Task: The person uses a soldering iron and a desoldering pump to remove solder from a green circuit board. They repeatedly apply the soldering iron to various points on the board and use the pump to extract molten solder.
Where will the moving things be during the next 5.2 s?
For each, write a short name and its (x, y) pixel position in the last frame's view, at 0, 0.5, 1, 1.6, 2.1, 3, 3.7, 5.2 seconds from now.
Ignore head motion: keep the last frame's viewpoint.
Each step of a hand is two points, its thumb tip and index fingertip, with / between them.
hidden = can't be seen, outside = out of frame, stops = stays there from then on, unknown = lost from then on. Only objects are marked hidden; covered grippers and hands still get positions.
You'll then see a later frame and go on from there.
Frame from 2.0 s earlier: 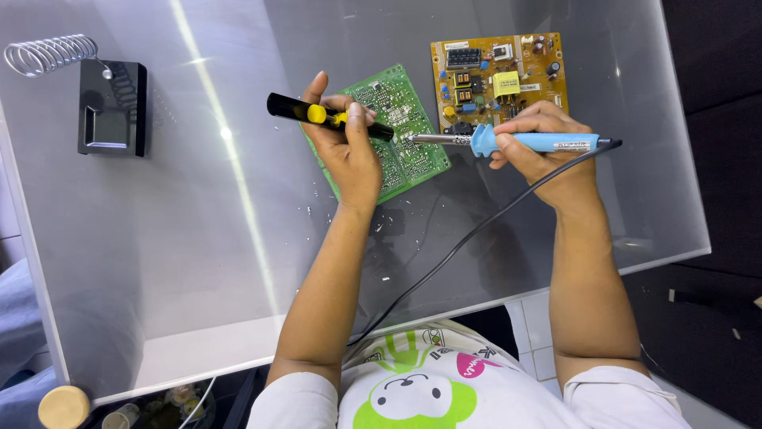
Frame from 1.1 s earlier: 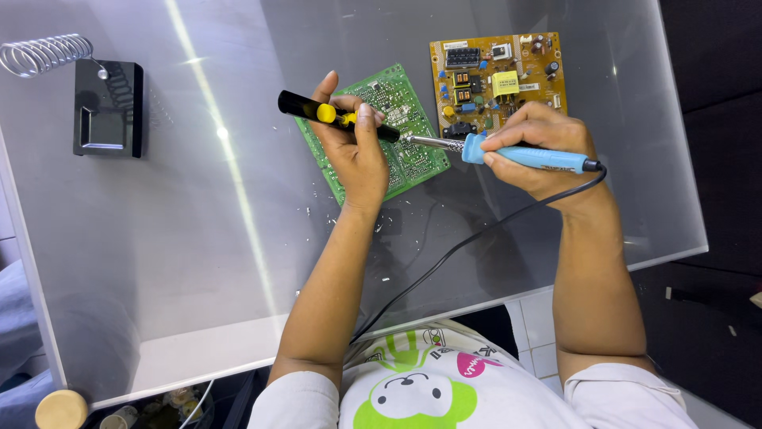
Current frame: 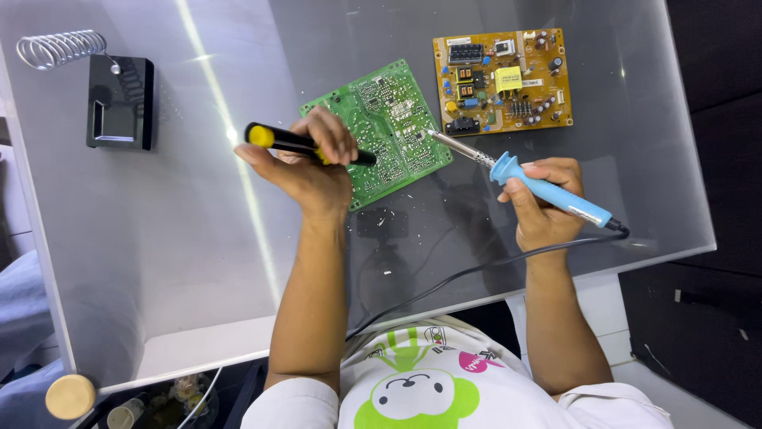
blue-handled soldering iron: (519, 178) (477, 195) (454, 204) (453, 204) (452, 212) (468, 209) (504, 200) (507, 165)
black and yellow desoldering pump: (311, 147) (280, 149) (322, 158) (328, 157) (333, 154) (346, 118) (375, 109) (298, 147)
left hand: (239, 159)/(333, 161) (253, 132)/(259, 117) (336, 135)/(342, 137) (342, 133)/(348, 136) (346, 130)/(351, 132) (368, 102)/(337, 80) (397, 102)/(385, 72) (314, 135)/(281, 115)
right hand: (513, 176)/(528, 176) (464, 193)/(483, 195) (444, 203)/(453, 206) (444, 204)/(451, 205) (443, 214)/(451, 216) (462, 208)/(472, 212) (500, 198)/(509, 205) (504, 156)/(510, 158)

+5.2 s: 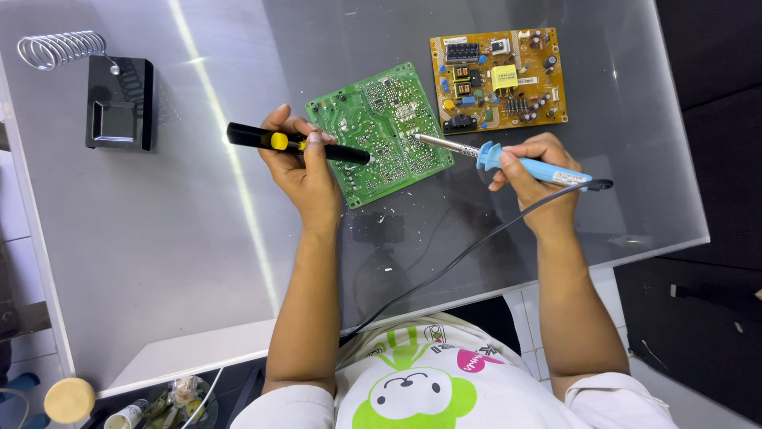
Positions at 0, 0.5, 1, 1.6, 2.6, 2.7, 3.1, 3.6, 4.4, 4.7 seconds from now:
blue-handled soldering iron: (505, 160) (500, 148) (495, 129) (504, 124) (516, 96) (515, 96) (514, 95) (511, 95) (505, 78) (500, 72)
black and yellow desoldering pump: (299, 144) (309, 131) (327, 121) (350, 113) (294, 144) (292, 144) (292, 145) (298, 144) (312, 130) (319, 118)
left hand: (314, 133)/(282, 113) (324, 114)/(271, 94) (344, 106)/(301, 83) (370, 101)/(334, 74) (278, 127)/(284, 115) (280, 131)/(284, 124) (277, 137)/(294, 129) (289, 135)/(305, 131) (334, 123)/(309, 98) (338, 108)/(307, 76)
right hand: (502, 152)/(508, 153) (492, 146)/(499, 138) (486, 139)/(488, 127) (494, 138)/(496, 116) (548, 73)/(535, 74) (547, 71)/(532, 73) (546, 69)/(533, 72) (543, 69)/(529, 71) (520, 53)/(522, 56) (511, 46)/(515, 48)

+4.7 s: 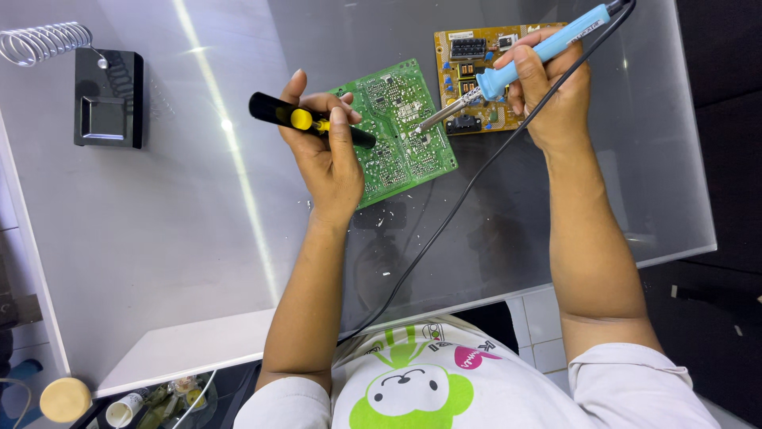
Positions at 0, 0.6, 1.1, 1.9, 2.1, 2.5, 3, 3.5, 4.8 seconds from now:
blue-handled soldering iron: (507, 74) (504, 69) (507, 71) (549, 137) (530, 157) (522, 164) (517, 164) (514, 161) (513, 167)
black and yellow desoldering pump: (314, 123) (328, 113) (339, 109) (359, 112) (319, 157) (264, 170) (271, 167) (305, 170) (303, 168)
left hand: (335, 113)/(301, 79) (347, 100)/(297, 67) (362, 95)/(314, 65) (384, 104)/(363, 72) (252, 179)/(342, 163) (223, 156)/(240, 139) (246, 159)/(257, 150) (326, 155)/(309, 145) (325, 150)/(304, 142)
right hand: (519, 46)/(524, 49) (513, 37)/(523, 42) (518, 40)/(524, 47) (578, 126)/(571, 127) (556, 149)/(548, 150) (551, 160)/(542, 161) (554, 157)/(538, 159) (551, 153)/(534, 155) (540, 159)/(528, 161)

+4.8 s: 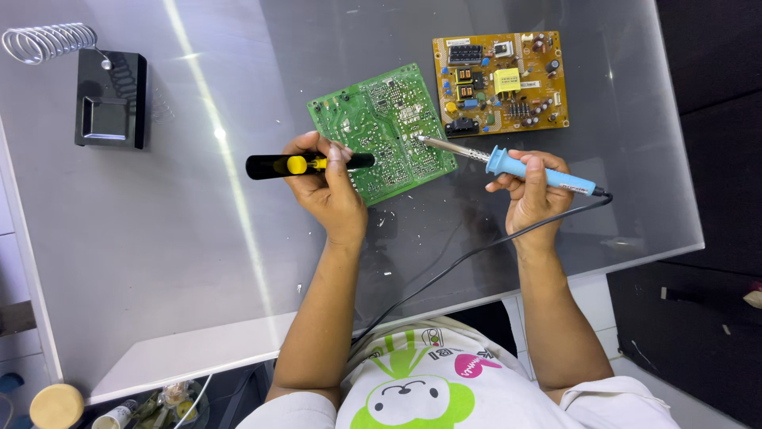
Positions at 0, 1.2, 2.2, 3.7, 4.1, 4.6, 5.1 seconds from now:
blue-handled soldering iron: (512, 167) (547, 174) (520, 170) (518, 113) (514, 96) (543, 115) (496, 196)
black and yellow desoldering pump: (311, 164) (379, 117) (291, 169) (307, 142) (342, 114) (368, 109) (316, 150)
left hand: (332, 147)/(312, 139) (400, 113)/(393, 87) (242, 154)/(253, 137) (333, 130)/(287, 105) (366, 105)/(329, 75) (392, 102)/(362, 71) (240, 164)/(329, 157)
right hand: (538, 158)/(527, 161) (578, 179)/(566, 174) (556, 167)/(540, 168) (542, 95)/(533, 101) (530, 77)/(531, 82) (573, 101)/(566, 107) (489, 200)/(506, 206)

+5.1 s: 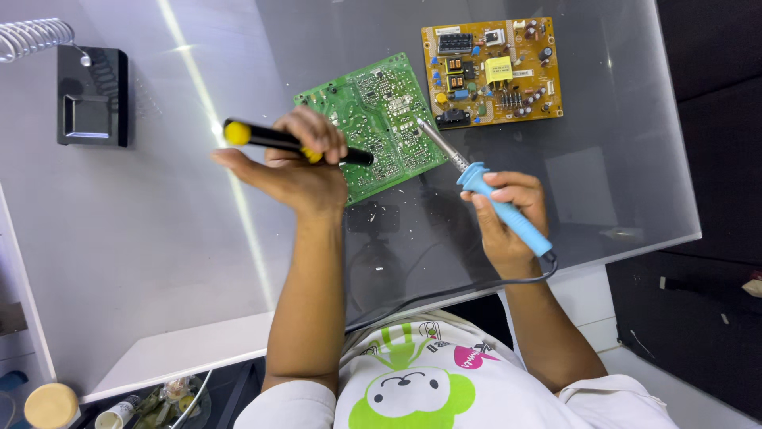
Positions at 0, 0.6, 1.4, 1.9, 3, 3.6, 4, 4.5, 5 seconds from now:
blue-handled soldering iron: (486, 188) (446, 209) (500, 168) (513, 107) (531, 123) (512, 135) (514, 136) (513, 116) (505, 97)
black and yellow desoldering pump: (299, 144) (266, 159) (310, 159) (332, 153) (347, 109) (270, 158) (260, 155) (289, 145) (291, 116)
left hand: (220, 160)/(312, 152) (238, 139)/(254, 145) (337, 152)/(348, 142) (369, 140)/(367, 138) (366, 96)/(348, 75) (187, 159)/(274, 166) (228, 139)/(219, 119) (316, 135)/(275, 117) (308, 109)/(260, 80)
right hand: (479, 192)/(495, 198) (436, 211)/(442, 213) (511, 164)/(512, 162) (525, 93)/(529, 91) (547, 117)/(553, 115) (528, 123)/(535, 125) (530, 123)/(536, 125) (521, 101)/(532, 104) (504, 89)/(516, 86)

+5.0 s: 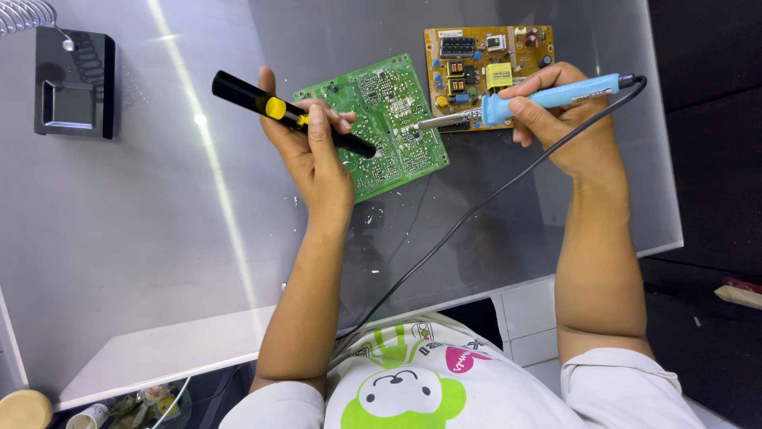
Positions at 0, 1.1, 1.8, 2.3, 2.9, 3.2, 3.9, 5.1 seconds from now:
blue-handled soldering iron: (511, 106) (492, 75) (504, 74) (510, 103) (517, 142) stops
black and yellow desoldering pump: (294, 117) (325, 98) (330, 96) (335, 96) (346, 103) stops
left hand: (313, 111)/(263, 78) (345, 91)/(311, 59) (348, 88)/(317, 59) (355, 90)/(324, 59) (369, 99)/(337, 63) stops
right hand: (510, 98)/(523, 96) (482, 74)/(492, 64) (500, 75)/(503, 65) (508, 98)/(520, 93) (532, 131)/(536, 132) (531, 131)/(533, 135) (515, 129)/(521, 135) (514, 137)/(518, 129)

